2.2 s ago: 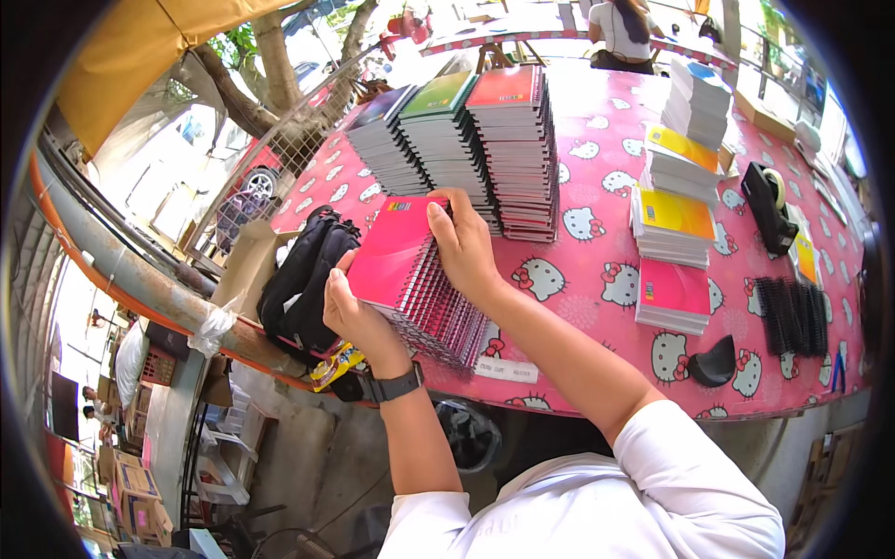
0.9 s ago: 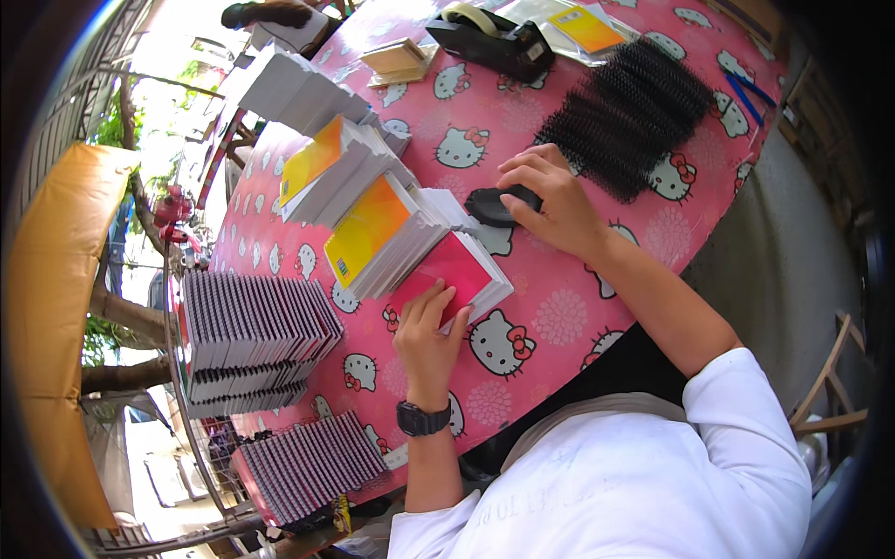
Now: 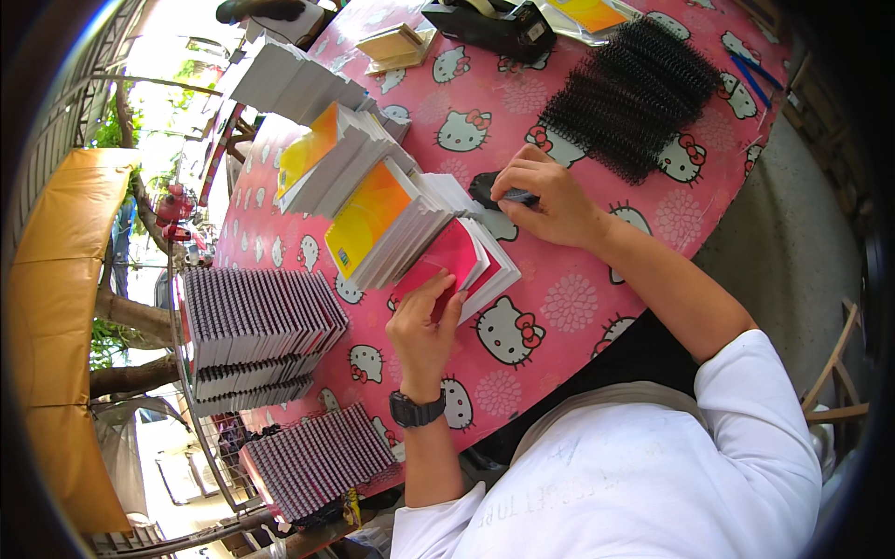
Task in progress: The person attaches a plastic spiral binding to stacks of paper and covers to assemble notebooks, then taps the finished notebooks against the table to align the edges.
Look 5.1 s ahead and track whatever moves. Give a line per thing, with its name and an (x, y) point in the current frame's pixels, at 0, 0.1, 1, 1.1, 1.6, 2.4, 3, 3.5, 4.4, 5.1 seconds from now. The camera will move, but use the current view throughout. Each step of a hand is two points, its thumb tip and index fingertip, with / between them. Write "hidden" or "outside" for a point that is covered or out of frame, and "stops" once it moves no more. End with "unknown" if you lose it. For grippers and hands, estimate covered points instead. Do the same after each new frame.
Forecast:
pink notebook: (445, 261) (448, 263) (504, 323) (513, 323) (510, 323) (514, 330) (513, 332) (469, 340) (537, 365) (503, 377)
black rubber pad: (492, 190) (491, 190) (504, 189) (504, 189) (504, 189) (504, 189) (504, 189) (504, 182) (590, 336) (566, 338)
black spiral coil: hidden hidden hidden hidden hidden (550, 298) (557, 310) (579, 330) (570, 358) (545, 370)
left hand: (461, 293)/(448, 278) (447, 290)/(437, 272) (489, 337)/(489, 309) (496, 338)/(498, 309) (506, 333)/(507, 311) (508, 336)/(509, 320) (518, 331)/(510, 314) (554, 329)/(537, 320) (539, 366)/(527, 360) (533, 362)/(458, 326)
right hand: (510, 205)/(501, 196) (502, 211)/(495, 201) (555, 305)/(532, 296) (575, 253)/(546, 236) (583, 98)/(575, 88) (572, 293)/(554, 290) (564, 310)/(533, 286) (509, 189)/(518, 144) (607, 328)/(592, 311) (597, 330)/(568, 319)

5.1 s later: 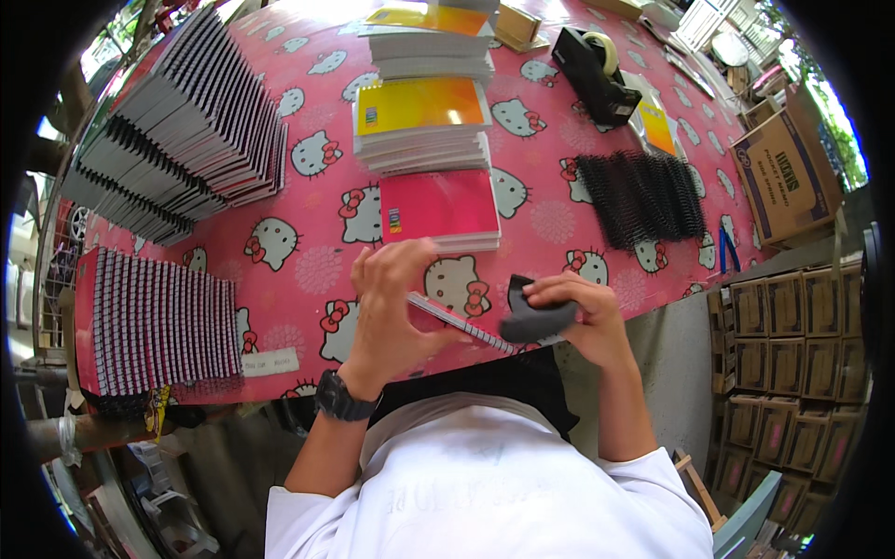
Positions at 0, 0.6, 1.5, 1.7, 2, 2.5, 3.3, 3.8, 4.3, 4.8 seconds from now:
pink notebook: (454, 324) (454, 316) (488, 325) (479, 326) (458, 318) (442, 324) (112, 300) (108, 297) (78, 324) (78, 324)
pink notebook: (439, 204) (439, 204) (439, 204) (439, 204) (439, 204) (439, 204) (439, 204) (439, 204) (423, 203) (418, 203)
black rubber pad: (534, 316) (497, 314) (540, 246) stops
black spiral coil: (489, 340) (506, 343) (492, 322) (505, 305) (482, 309) (469, 314) (184, 326) (91, 326) stops
left hand: (471, 329)/(447, 249) (468, 328)/(438, 302) (476, 324)/(450, 303) (477, 307)/(461, 287) (460, 311)/(446, 292) (437, 314)/(432, 297) (65, 387)/(34, 368) (78, 367)/(72, 345) (304, 274)/(291, 254) (404, 245)/(409, 219)
right hand: (543, 329)/(530, 305) (530, 323)/(505, 300) (577, 288)/(548, 260) (504, 312)/(495, 275) (464, 313)/(463, 277) (441, 323)/(450, 292) (439, 282)/(454, 188) (478, 257)/(470, 222) (466, 236)/(454, 210) (460, 230)/(451, 212)

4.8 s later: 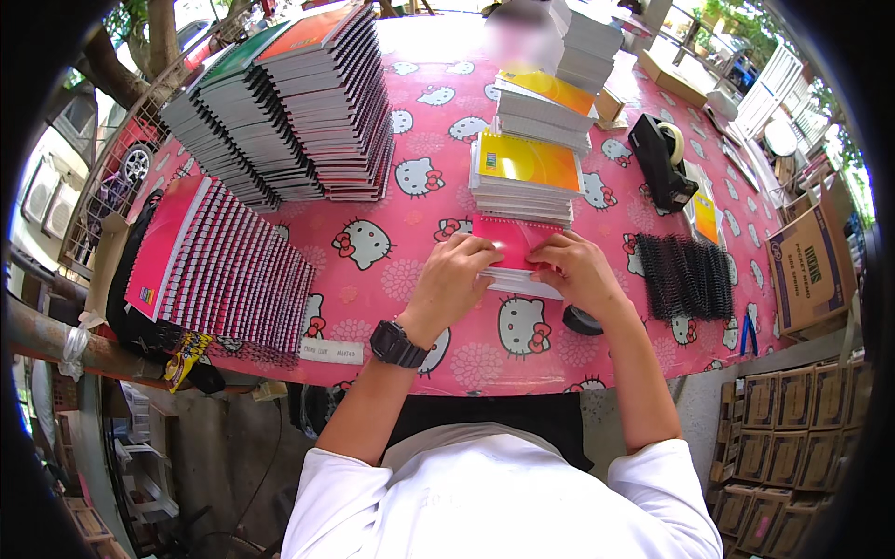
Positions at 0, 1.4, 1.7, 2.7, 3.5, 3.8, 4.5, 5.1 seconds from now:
pink notebook: (512, 246) (508, 313) (531, 299) (547, 330) (547, 333) (518, 322) (533, 358) (521, 353)
black rubber pad: (580, 320) (580, 320) (580, 320) (580, 320) (580, 320) (580, 320) (575, 371) (572, 358)
black spiral coil: hidden hidden hidden (599, 335) (582, 342) (564, 343) (542, 374) (591, 396)
left hand: (487, 279)/(497, 257) (478, 313)/(477, 292) (495, 314)/(513, 288) (508, 333)/(538, 323) (512, 330)/(536, 326) (549, 352)/(556, 327) (523, 364)/(520, 354) (523, 368)/(528, 313)
right hand: (536, 277)/(532, 260) (545, 304)/(543, 294) (533, 293)/(534, 287) (586, 343)/(583, 325) (579, 343)/(573, 330) (569, 350)/(564, 316) (586, 395)/(557, 365) (579, 377)/(551, 349)

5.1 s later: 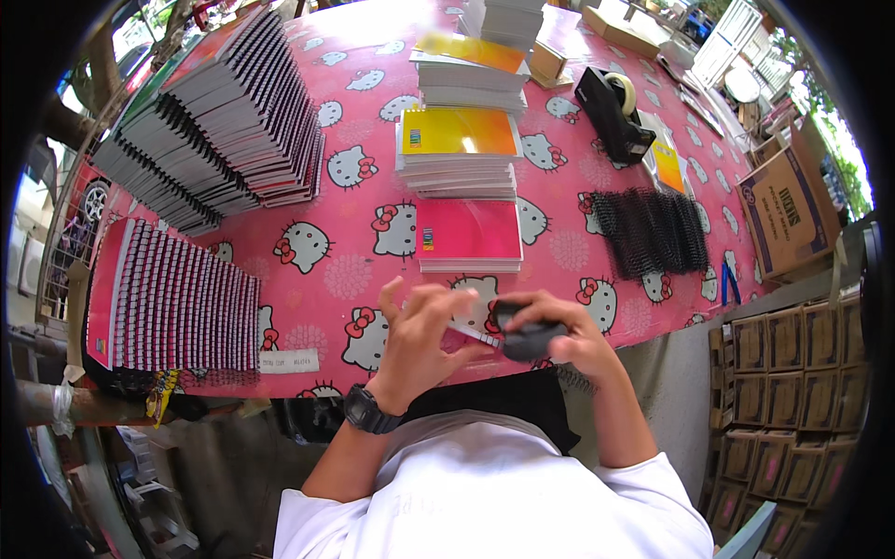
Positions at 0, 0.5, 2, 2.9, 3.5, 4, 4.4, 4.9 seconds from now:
pink notebook: (468, 337) (449, 319) (485, 307) (469, 319) (471, 325) (471, 341) (465, 336) (443, 357)
black rubber pad: (529, 334) (517, 344) (566, 255) stops
black spiral coil: (559, 369) (482, 338) (501, 299) (478, 294) (483, 306) (470, 302) hidden hidden
left hand: (483, 348)/(474, 291) (469, 341)/(438, 309) (478, 304)/(470, 288) (461, 301)/(456, 286) (461, 313)/(457, 301) (466, 307)/(452, 300) (459, 302)/(447, 287) (436, 318)/(421, 306)
right hand: (539, 353)/(508, 324) (531, 353)/(500, 323) (483, 323)/(489, 284) (470, 311)/(478, 286) (464, 324)/(479, 301) (471, 302)/(476, 294) (468, 299)/(463, 294) (437, 319)/(444, 305)

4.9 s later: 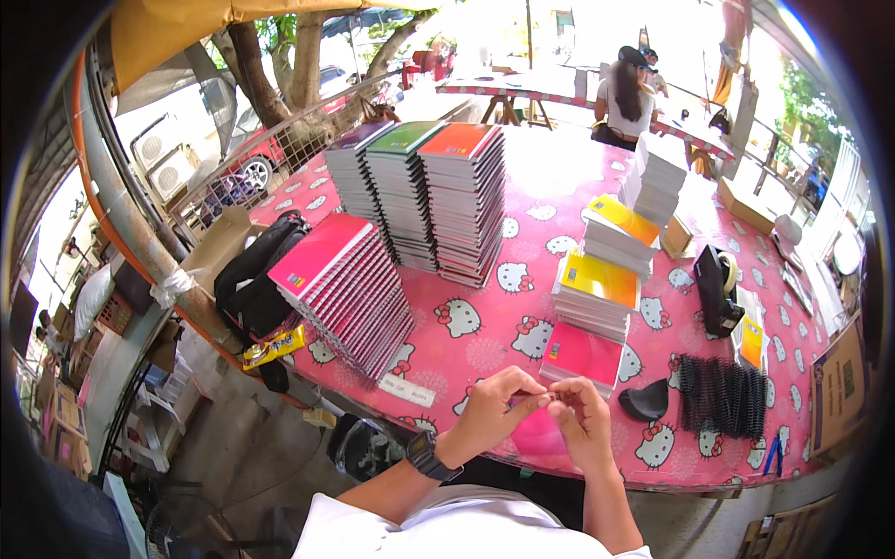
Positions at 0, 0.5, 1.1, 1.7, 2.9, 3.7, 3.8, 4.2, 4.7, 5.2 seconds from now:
pink notebook: (538, 429) (537, 409) (342, 242) (335, 251) (319, 244) stops
pink notebook: (583, 355) (583, 355) (583, 355) (583, 355) (583, 355) (583, 355) (583, 355) (588, 352) (589, 338) (565, 394)
black spiral coil: hidden hidden (384, 249) (358, 267) (339, 258) stops
left hand: (546, 400)/(540, 389) (538, 393)/(534, 382) (245, 233)/(220, 219) (284, 248)/(301, 240) (562, 373)/(570, 354) (565, 376)/(572, 365) (567, 373)/(573, 362) (575, 381)/(578, 371) (574, 362)/(584, 353) (539, 394)/(533, 353)
right hand: (547, 401)/(555, 395) (545, 394)/(549, 384) (386, 190)/(390, 183) (376, 208)/(388, 214) (595, 411)/(591, 405) (627, 436)/(625, 430) (629, 436)/(626, 430) (634, 435)/(635, 430) (613, 414)/(602, 415) (585, 406)/(586, 393)

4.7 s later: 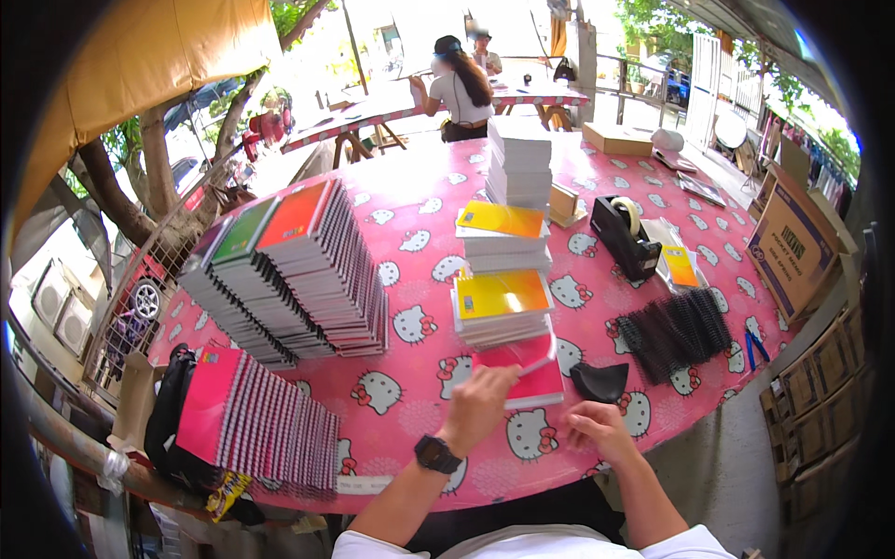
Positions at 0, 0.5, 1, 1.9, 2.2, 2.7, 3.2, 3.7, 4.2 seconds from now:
pink notebook: (515, 359) (518, 426) (534, 434) (536, 430) (540, 433) (545, 436) (546, 438) (518, 439) (519, 446)
black spiral coil: hidden hidden hidden (625, 378) (587, 420) (585, 428) (573, 432) (572, 442) (592, 453)
left hand: (511, 385)/(516, 372) (491, 433)/(465, 401) (510, 443)/(517, 418) (522, 436)/(532, 426) (533, 436)/(531, 422) (531, 443)/(531, 432) (529, 448)/(531, 435) (550, 450)/(548, 439) (557, 451)/(551, 444)
right hand: (575, 411)/(564, 416) (543, 423)/(538, 410) (539, 409)/(534, 402) (630, 380)/(622, 356) (580, 427)/(572, 410) (577, 434)/(572, 425) (573, 433)/(568, 425) (569, 445)/(558, 410) (587, 395)/(605, 370)

